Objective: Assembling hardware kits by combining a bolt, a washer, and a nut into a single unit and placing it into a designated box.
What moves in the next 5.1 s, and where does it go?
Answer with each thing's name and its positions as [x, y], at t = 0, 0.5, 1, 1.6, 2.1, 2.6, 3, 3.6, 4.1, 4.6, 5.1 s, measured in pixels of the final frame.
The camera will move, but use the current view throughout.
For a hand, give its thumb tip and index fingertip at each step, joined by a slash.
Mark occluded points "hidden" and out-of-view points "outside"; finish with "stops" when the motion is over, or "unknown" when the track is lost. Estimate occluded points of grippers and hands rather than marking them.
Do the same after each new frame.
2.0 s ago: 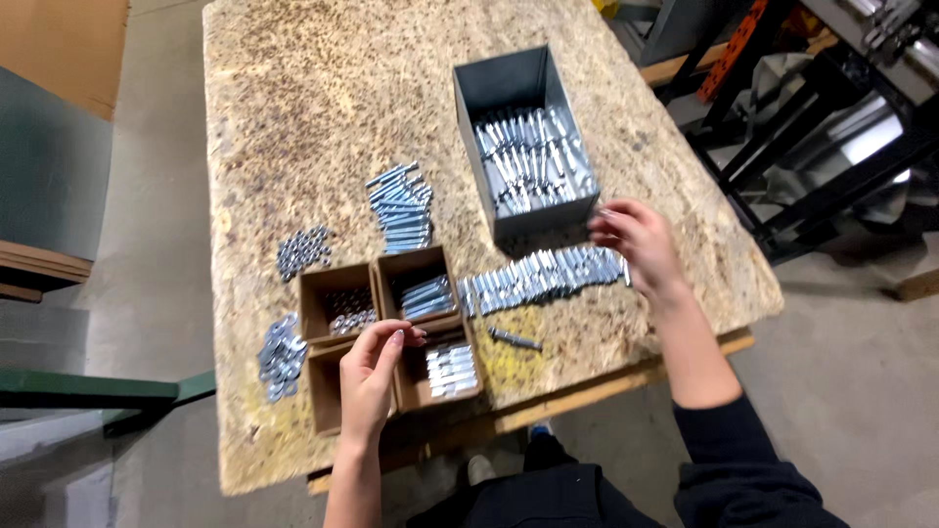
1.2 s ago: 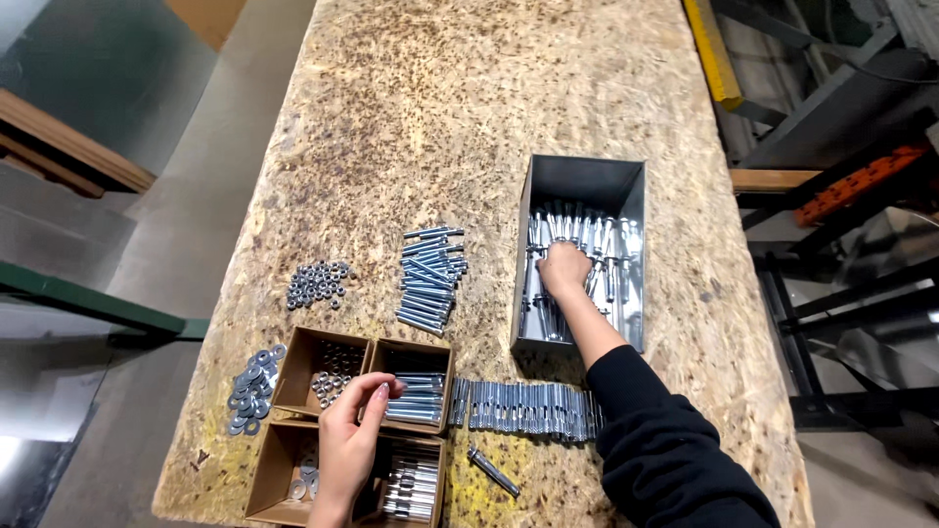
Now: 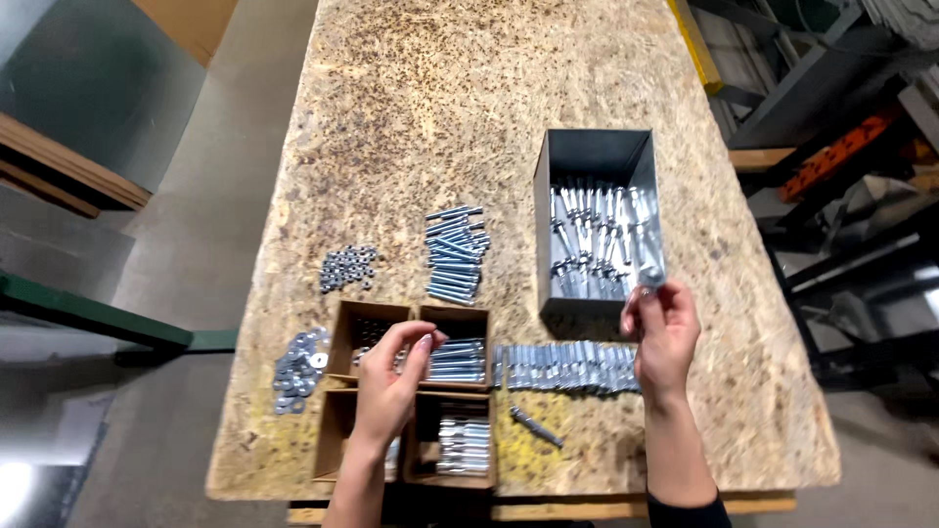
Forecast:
steel anchor bolt: [646, 290] [423, 394] [387, 428] [380, 435] [377, 436] [385, 406] [434, 375] [453, 365] [448, 354] [383, 419] [366, 458]
flat steel washer: hidden hidden hidden hidden hidden [375, 402] [424, 369] [444, 357] [439, 348] [368, 417] [344, 462]
left hand: [427, 340]/[437, 332] [404, 395]/[407, 381] [378, 409]/[362, 437] [359, 433]/[367, 421] [360, 421]/[348, 428] [363, 382]/[347, 418] [378, 346]/[377, 341] [409, 360]/[407, 349] [409, 360]/[406, 343] [361, 435]/[375, 384] [345, 463]/[349, 440]
right hand: [645, 287]/[648, 287] [434, 402]/[431, 385] [384, 431]/[385, 424] [375, 438]/[375, 431] [372, 440]/[375, 429] [381, 416]/[385, 401] [429, 383]/[433, 369] [448, 371]/[456, 355] [444, 363]/[450, 347] [385, 429]/[384, 421] [364, 468]/[360, 456]

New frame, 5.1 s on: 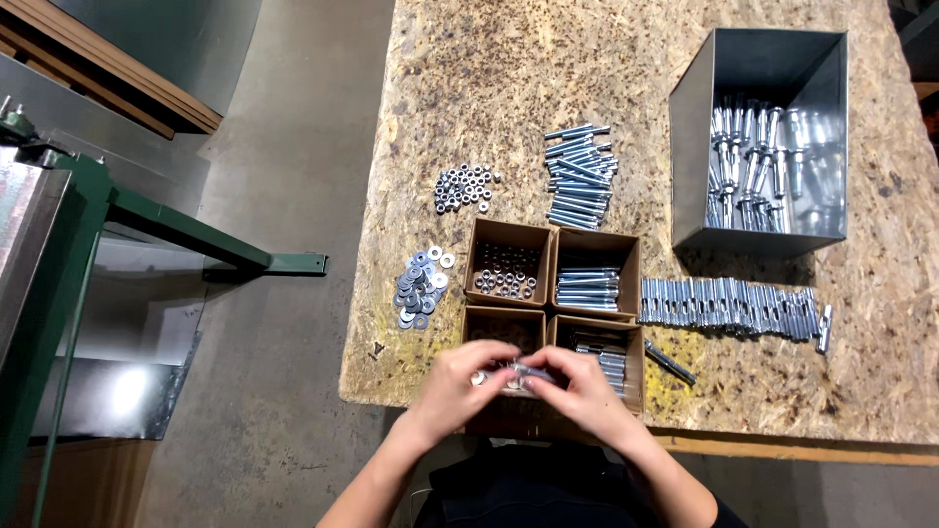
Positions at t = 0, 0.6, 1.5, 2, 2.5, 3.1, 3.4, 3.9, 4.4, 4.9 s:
steel anchor bolt: [531, 373] [583, 353] [605, 350] [698, 314] [673, 309] [568, 262] hidden hidden hidden hidden
left hand: [515, 375]/[516, 354] [503, 354]/[516, 345] [569, 341]/[571, 344] [572, 356]/[574, 354] [585, 358]/[590, 352] [498, 318]/[489, 324] [502, 322]/[493, 327] [578, 293]/[574, 295] [576, 269]/[577, 269] [610, 256]/[610, 257]
right hand: [526, 382]/[520, 371] [582, 364]/[581, 346] [609, 366]/[598, 342] [705, 332]/[701, 313] [673, 323]/[666, 301] [596, 265]/[587, 266] [592, 268]/[592, 280] [725, 209]/[713, 205] [700, 168]/[715, 177] [744, 148]/[746, 156]

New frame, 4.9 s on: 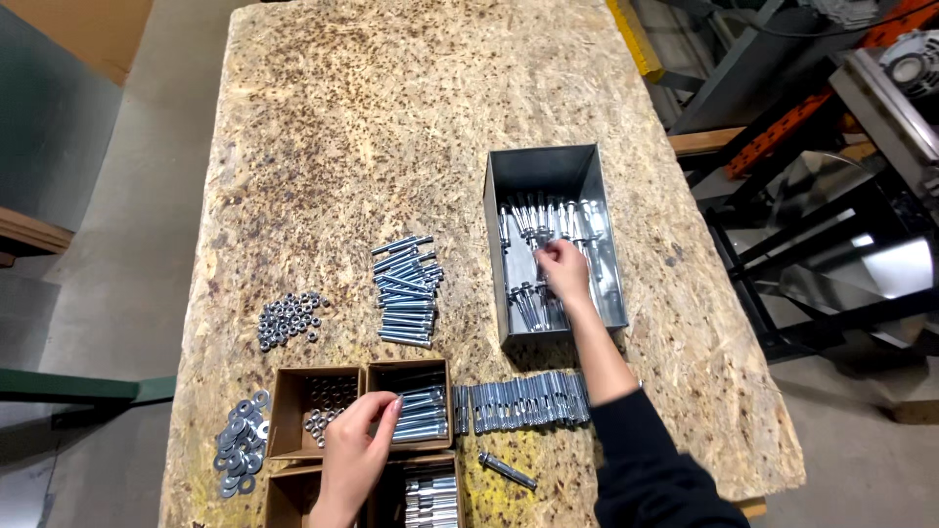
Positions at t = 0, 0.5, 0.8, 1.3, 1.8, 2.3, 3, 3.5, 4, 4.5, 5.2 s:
steel anchor bolt: [540, 255] [493, 382] [396, 469] [339, 508] [328, 509] [333, 486] [344, 436] [331, 444] [395, 408] [414, 407] [376, 438]
flat steel washer: hidden hidden hidden hidden hidden hidden hidden [320, 439] [385, 401] [407, 402] [368, 436]
left hand: [396, 407]/[402, 404] [410, 420]/[413, 393] [370, 481]/[366, 468] [318, 514]/[330, 493] [311, 499]/[312, 491] [312, 459]/[308, 503] [330, 411]/[325, 457] [302, 438]/[317, 429] [341, 414]/[347, 408] [367, 405]/[367, 394] [326, 418]/[340, 412]
right hand: [538, 252]/[542, 259] [498, 394]/[491, 382] [413, 468]/[401, 452] [344, 514]/[326, 502] [336, 511]/[316, 501] [339, 492]/[327, 478] [351, 446]/[336, 427] [342, 447]/[328, 433] [394, 417]/[387, 399] [415, 420]/[411, 399] [381, 449]/[371, 434]

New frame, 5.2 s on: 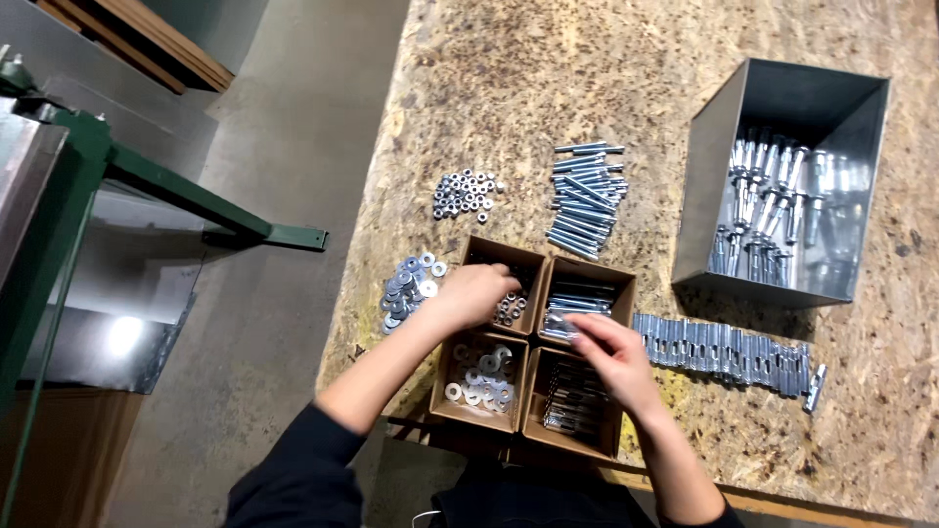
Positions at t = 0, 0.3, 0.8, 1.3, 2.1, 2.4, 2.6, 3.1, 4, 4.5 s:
steel anchor bolt: [566, 326] [593, 329] [603, 331] [595, 335] [563, 350] [521, 362] [544, 356] [577, 365] [599, 377] [692, 378]
flat steel washer: [558, 321] [584, 323] [594, 323] [587, 327] [552, 343] hidden hidden hidden hidden hidden
left hand: [500, 295]/[511, 294] [519, 292]/[512, 285] [516, 290]/[508, 283] [518, 288]/[510, 282] [555, 354]/[565, 318] [511, 369]/[521, 347] [475, 384]/[484, 369] [475, 387]/[485, 388] [557, 361]/[561, 364] [552, 398]/[552, 396]
right hand: [569, 337]/[561, 320] [598, 342]/[594, 324] [607, 342]/[600, 326] [599, 345]/[593, 327] [568, 361]/[559, 343] [529, 371]/[519, 352] [547, 365]/[535, 346] [583, 375]/[574, 355] [628, 401]/[617, 379] [700, 392]/[691, 376]

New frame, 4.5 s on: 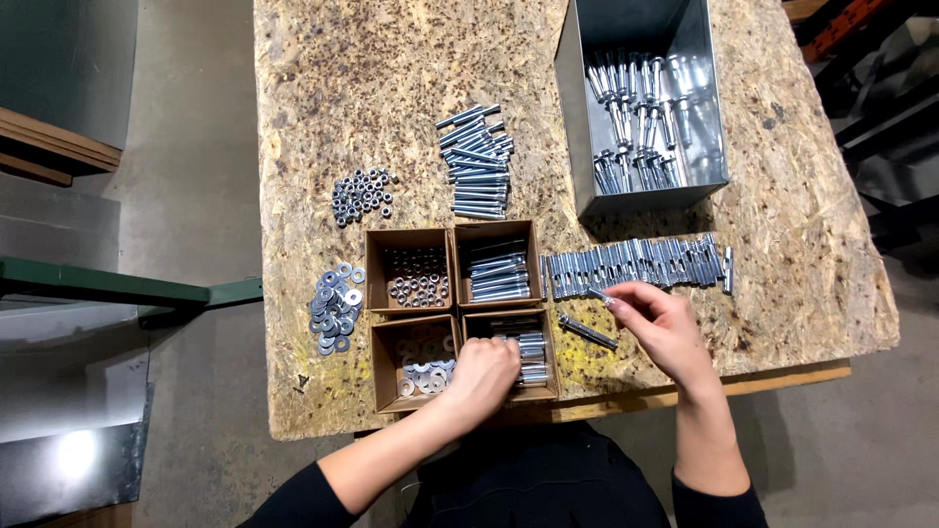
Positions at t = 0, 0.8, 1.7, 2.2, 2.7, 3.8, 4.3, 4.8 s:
steel anchor bolt: [602, 296] [526, 285] hidden hidden hidden hidden hidden hidden
steel anchor bolt: hidden hidden hidden hidden hidden [552, 285] [467, 351] [444, 359]
left hand: [500, 361]/[501, 359] [492, 287]/[501, 291] [524, 250]/[509, 253] [535, 186]/[530, 193] [487, 210]/[483, 218] [538, 283]/[539, 266] [443, 350]/[442, 329] [423, 345]/[413, 363]
right hand: [612, 306]/[601, 295] [542, 298]/[529, 269] [674, 215]/[672, 196] [601, 103]/[598, 97] [584, 100]/[583, 92] [564, 289]/[543, 275] [482, 357]/[465, 345] [457, 361]/[441, 352]

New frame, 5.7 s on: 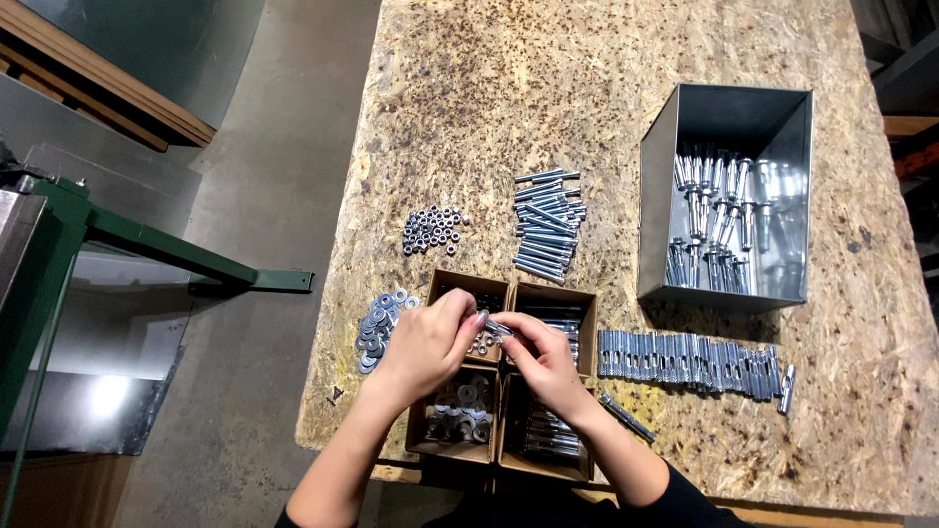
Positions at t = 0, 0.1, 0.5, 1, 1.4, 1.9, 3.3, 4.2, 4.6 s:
steel anchor bolt: [497, 329] [497, 324] [538, 311] [580, 319] [571, 330] [509, 353] [678, 407] [580, 339] hidden
flat steel washer: hidden [487, 318] [525, 303] [568, 311] [557, 321] [494, 348] hidden hidden hidden
left hand: [479, 317]/[470, 313] [482, 306]/[460, 324] [455, 305]/[454, 307] [453, 317]/[452, 321] [460, 293]/[468, 297] [496, 355]/[502, 343] [536, 433]/[539, 431] [535, 339]/[539, 343] [535, 338]/[535, 343]
right hand: [500, 335]/[489, 318] [499, 332]/[487, 315] [543, 323]/[534, 306] [584, 333]/[575, 314] [577, 341]/[566, 323] [513, 360]/[502, 343] [689, 422]/[682, 410] [618, 366]/[618, 333] [706, 369]/[711, 345]

